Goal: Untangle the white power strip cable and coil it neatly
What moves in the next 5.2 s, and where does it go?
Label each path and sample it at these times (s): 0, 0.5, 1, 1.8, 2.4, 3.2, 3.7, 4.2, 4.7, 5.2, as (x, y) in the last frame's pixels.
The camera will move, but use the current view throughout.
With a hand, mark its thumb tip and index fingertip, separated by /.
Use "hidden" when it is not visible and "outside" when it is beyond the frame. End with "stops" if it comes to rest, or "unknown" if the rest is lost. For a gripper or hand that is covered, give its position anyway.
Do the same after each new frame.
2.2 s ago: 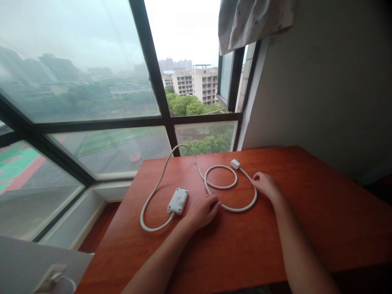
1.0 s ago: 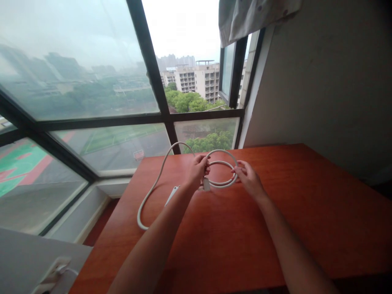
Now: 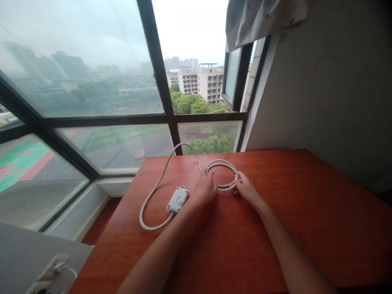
white power strip with cable and plug: (205, 176) (207, 178) (208, 176) (205, 177) (206, 181) (209, 182) (212, 182) (193, 178) (204, 191) (204, 189)
left hand: (214, 182)/(215, 173) (209, 174)/(209, 174) unknown
right hand: (234, 182)/(231, 173) (238, 178)/(237, 174) (237, 178)/(236, 173) (236, 172)/(236, 166) (238, 171)/(234, 174) (240, 169)/(236, 173) (247, 165)/(236, 169) (218, 182)/(217, 184) (229, 173)/(225, 181) (225, 177)/(225, 180)

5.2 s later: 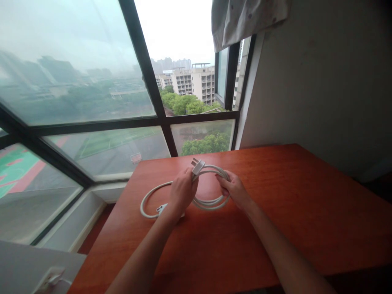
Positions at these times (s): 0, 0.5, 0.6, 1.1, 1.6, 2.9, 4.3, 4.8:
white power strip with cable and plug: (199, 189) (201, 189) (202, 189) (200, 189) (208, 170) (204, 187) (211, 192) (217, 192)
left hand: (199, 176)/(197, 178) (204, 173)/(205, 171) (206, 173)/(207, 170) (211, 180)/(207, 181) (211, 148)/(204, 154) (192, 174)/(190, 180) (206, 181)/(210, 183) (216, 181)/(216, 180)
right hand: (218, 176)/(218, 179) (222, 174)/(217, 169) (223, 175)/(216, 169) (224, 176)/(219, 177) (240, 164)/(227, 161) (222, 177)/(221, 177) (219, 178)/(217, 183) (229, 183)/(228, 182)

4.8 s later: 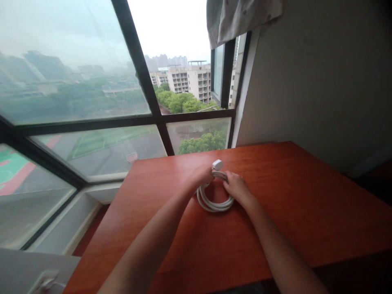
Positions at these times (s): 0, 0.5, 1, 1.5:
left hand: (213, 179)/(213, 178) (211, 177)/(208, 172) (205, 192)/(200, 189) (204, 192)/(196, 185)

